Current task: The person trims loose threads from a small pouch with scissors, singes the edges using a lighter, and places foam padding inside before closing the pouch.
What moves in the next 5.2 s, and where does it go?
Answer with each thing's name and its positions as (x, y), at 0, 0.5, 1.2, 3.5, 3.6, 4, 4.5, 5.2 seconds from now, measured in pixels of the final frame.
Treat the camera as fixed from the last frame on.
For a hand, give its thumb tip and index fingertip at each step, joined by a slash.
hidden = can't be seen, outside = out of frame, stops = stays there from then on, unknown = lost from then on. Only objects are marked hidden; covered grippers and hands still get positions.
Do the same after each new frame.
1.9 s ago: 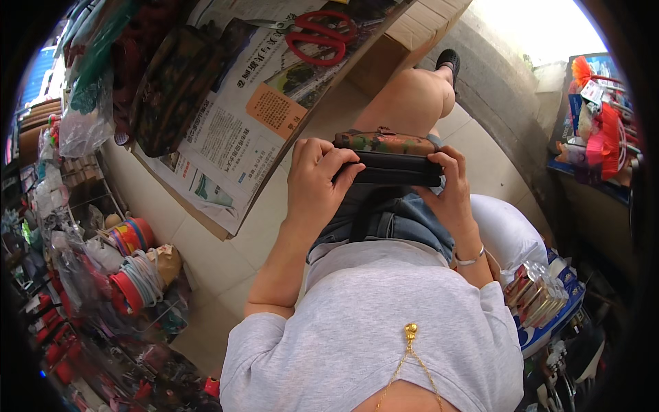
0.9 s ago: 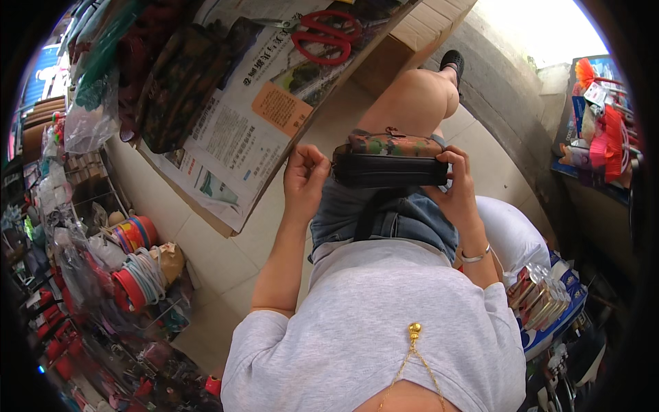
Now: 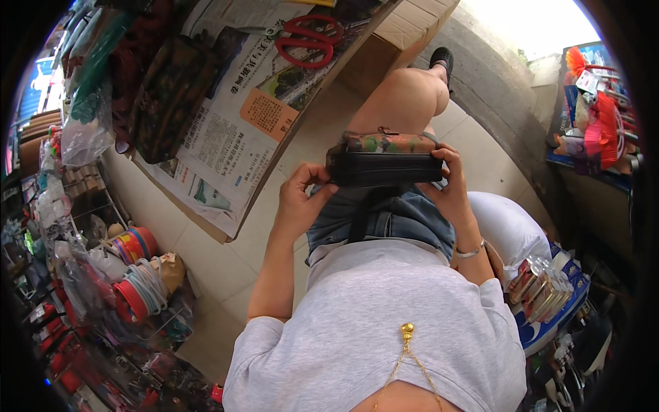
camouflage zip pouch: (385, 160) (381, 170) (356, 187) (373, 188) (374, 189) (378, 187) stops
left hand: (331, 187)/(323, 179) (310, 196)/(315, 187) (317, 205)/(318, 195) (322, 225)/(329, 230) (322, 225)/(328, 229) (325, 224)/(331, 229) (330, 219)/(326, 220) (326, 226)/(327, 222)
right hand: (417, 184)/(433, 152) (420, 193)/(433, 164) (383, 205)/(368, 162) (419, 209)/(427, 212) (419, 209)/(427, 213) (419, 209)/(435, 212) (418, 215)/(438, 207) (425, 208)/(440, 203)

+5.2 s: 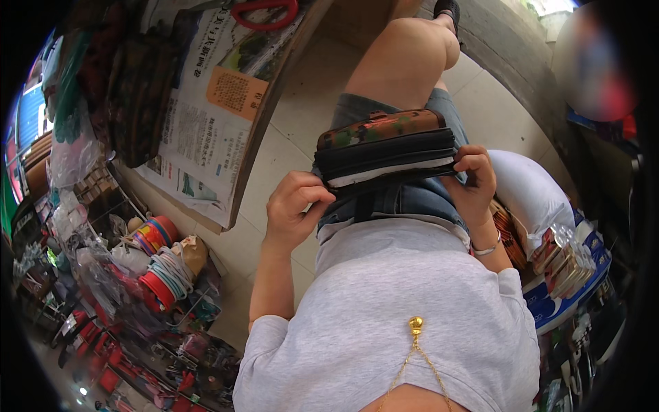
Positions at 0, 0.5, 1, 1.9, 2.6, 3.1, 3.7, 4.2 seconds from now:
camouflage zip pouch: (386, 152) (394, 152) (383, 142) (374, 135) (398, 135) (413, 139) (430, 142) (434, 125)
left hand: (328, 199)/(327, 197) (348, 198)/(350, 202) (324, 169)/(315, 157) (315, 139)/(311, 135) (374, 182)/(321, 110) (386, 167)/(376, 127) (396, 172)/(395, 131) (401, 155)/(398, 105)
right hand: (440, 173)/(457, 168) (444, 170)/(463, 161) (440, 163)/(453, 156) (440, 155)/(449, 146) (457, 135)/(449, 127) (473, 135)/(477, 129) (401, 173)/(400, 169) (390, 175)/(383, 171)

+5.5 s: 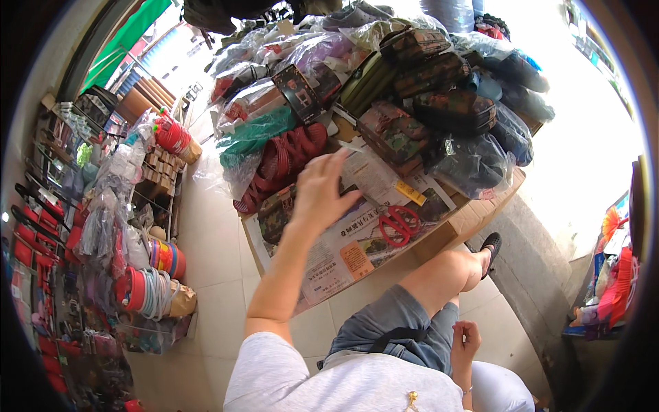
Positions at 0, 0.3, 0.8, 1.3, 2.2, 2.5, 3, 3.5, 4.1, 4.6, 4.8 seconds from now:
camouflage zip pouch: (283, 209) (309, 203) (348, 255) (409, 306) (400, 312) (396, 311) (399, 302) (399, 303) (391, 310) (406, 328) (403, 329)
left hand: (356, 196)/(344, 149) (311, 225)/(300, 174) (347, 293)/(321, 210) (394, 330)/(410, 303) (375, 306)/(374, 282) (371, 300)/(369, 284) (382, 302)/(388, 289) (384, 302)/(388, 290) (378, 309)/(378, 293) (396, 333)/(408, 298) (392, 336)/(409, 300)
right hand: (458, 326)/(456, 327) (440, 319)/(439, 320) (409, 330)/(431, 295) (433, 336)/(445, 296) (428, 337)/(439, 326) (422, 341)/(430, 331) (417, 340)/(424, 335) (419, 339)/(424, 338) (436, 330)/(440, 329) (440, 298)/(445, 295) (432, 302)/(435, 297)

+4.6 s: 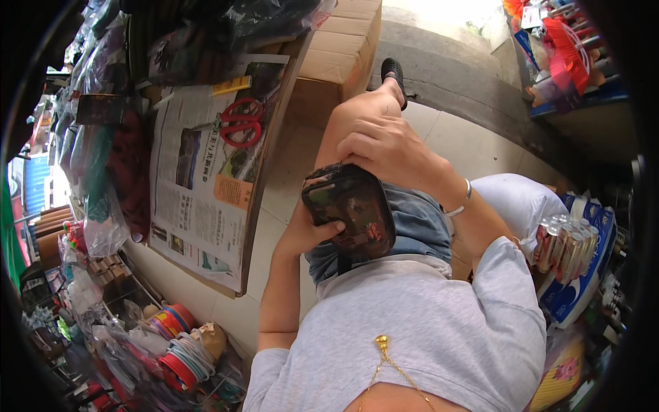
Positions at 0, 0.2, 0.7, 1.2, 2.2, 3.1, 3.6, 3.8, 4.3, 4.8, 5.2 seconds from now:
camouflage zip pouch: (349, 211) (348, 213) (341, 190) (332, 196) (351, 185) (359, 179) (347, 182) (346, 182) (345, 187) (339, 198) (337, 196)
red-handled scissors: (236, 123) (236, 123) (236, 123) (236, 123) (236, 123) (236, 123) (236, 123) (236, 123) (256, 130) (412, 186) (376, 234)
white foam pad: hidden hidden hidden hidden (362, 173) (194, 106) (161, 136) stops
left hand: (343, 223)/(328, 178) (343, 229)/(330, 180) (320, 196)/(310, 170) (302, 197)/(303, 187) (324, 182)/(328, 170) (334, 172)/(338, 162) (320, 175)/(325, 165) (319, 175)/(325, 166) (316, 185)/(323, 178) (307, 212)/(310, 200) (305, 189)/(271, 160)
right hand: (347, 155)/(350, 149) (344, 166)/(341, 158) (358, 216)/(349, 165) (348, 210)/(342, 181) (367, 183)/(377, 175) (197, 97)/(195, 62) (187, 127)/(180, 107) (260, 122)/(244, 104) (273, 132)/(258, 107) (418, 220)/(391, 175) (378, 262)/(359, 225)

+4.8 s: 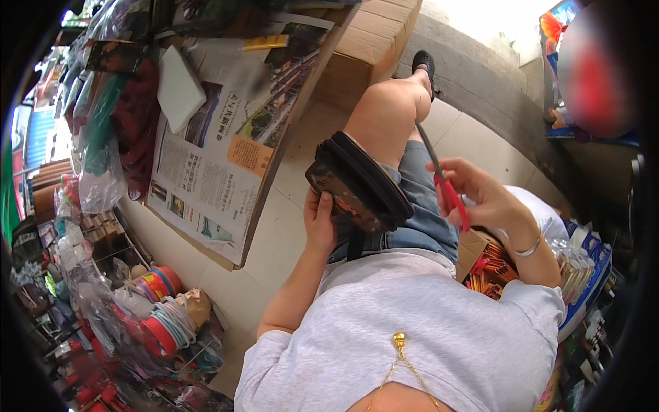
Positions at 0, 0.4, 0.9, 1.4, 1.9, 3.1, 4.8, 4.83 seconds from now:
camouflage zip pouch: (359, 183) (365, 181) (379, 180) (384, 187) (386, 190) (384, 188) (390, 192) (390, 192)
red-handled scissors: (445, 185) (395, 227) (418, 192) (416, 207) (405, 222) (392, 222) (411, 219) (413, 217)
left hand: (324, 192)/(329, 180) (329, 168)/(298, 132) (346, 190)/(341, 166) (341, 183)/(343, 177) (335, 187)/(337, 181) (350, 193)/(350, 184) (349, 210)/(339, 197) (349, 211)/(340, 198)
right hand: (444, 221)/(424, 170) (395, 256)/(379, 215) (419, 205)/(401, 179) (420, 228)/(402, 188) (414, 246)/(400, 207) (399, 231)/(386, 211) (406, 243)/(394, 195) (408, 240)/(394, 194)

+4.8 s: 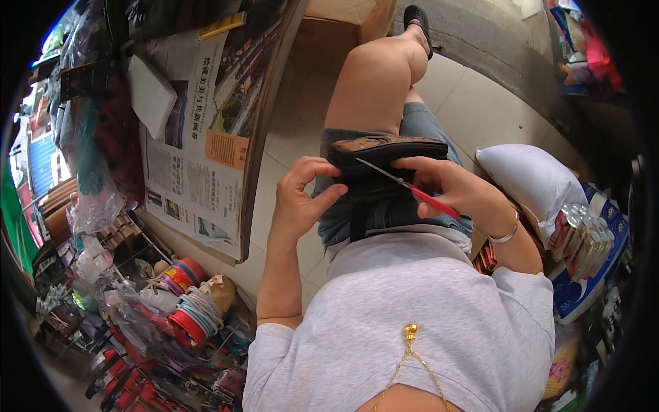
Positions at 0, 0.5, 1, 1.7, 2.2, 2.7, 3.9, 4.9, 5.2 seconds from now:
camouflage zip pouch: (385, 165) (378, 164) (389, 162) (383, 162) (382, 161) (402, 166) (403, 158) stops
red-handled scissors: (416, 191) (404, 175) (407, 202) (394, 198) (388, 194) (448, 207) (472, 210) (461, 194) (460, 193)
left hand: (343, 189)/(332, 176) (341, 178)/(330, 176) (326, 177)/(327, 176) (319, 177)/(321, 173) (320, 178)/(323, 171) (392, 136)/(383, 132) (421, 164)/(430, 150) (436, 154)/(438, 150) (434, 152)/(438, 149)
right hand: (411, 218)/(394, 165) (402, 193)/(375, 163) (410, 239)/(392, 183) (403, 220)/(401, 186) (395, 207)/(400, 188) (446, 235)/(440, 201) (460, 226)/(465, 191) (456, 210)/(461, 184) (458, 199)/(460, 183)

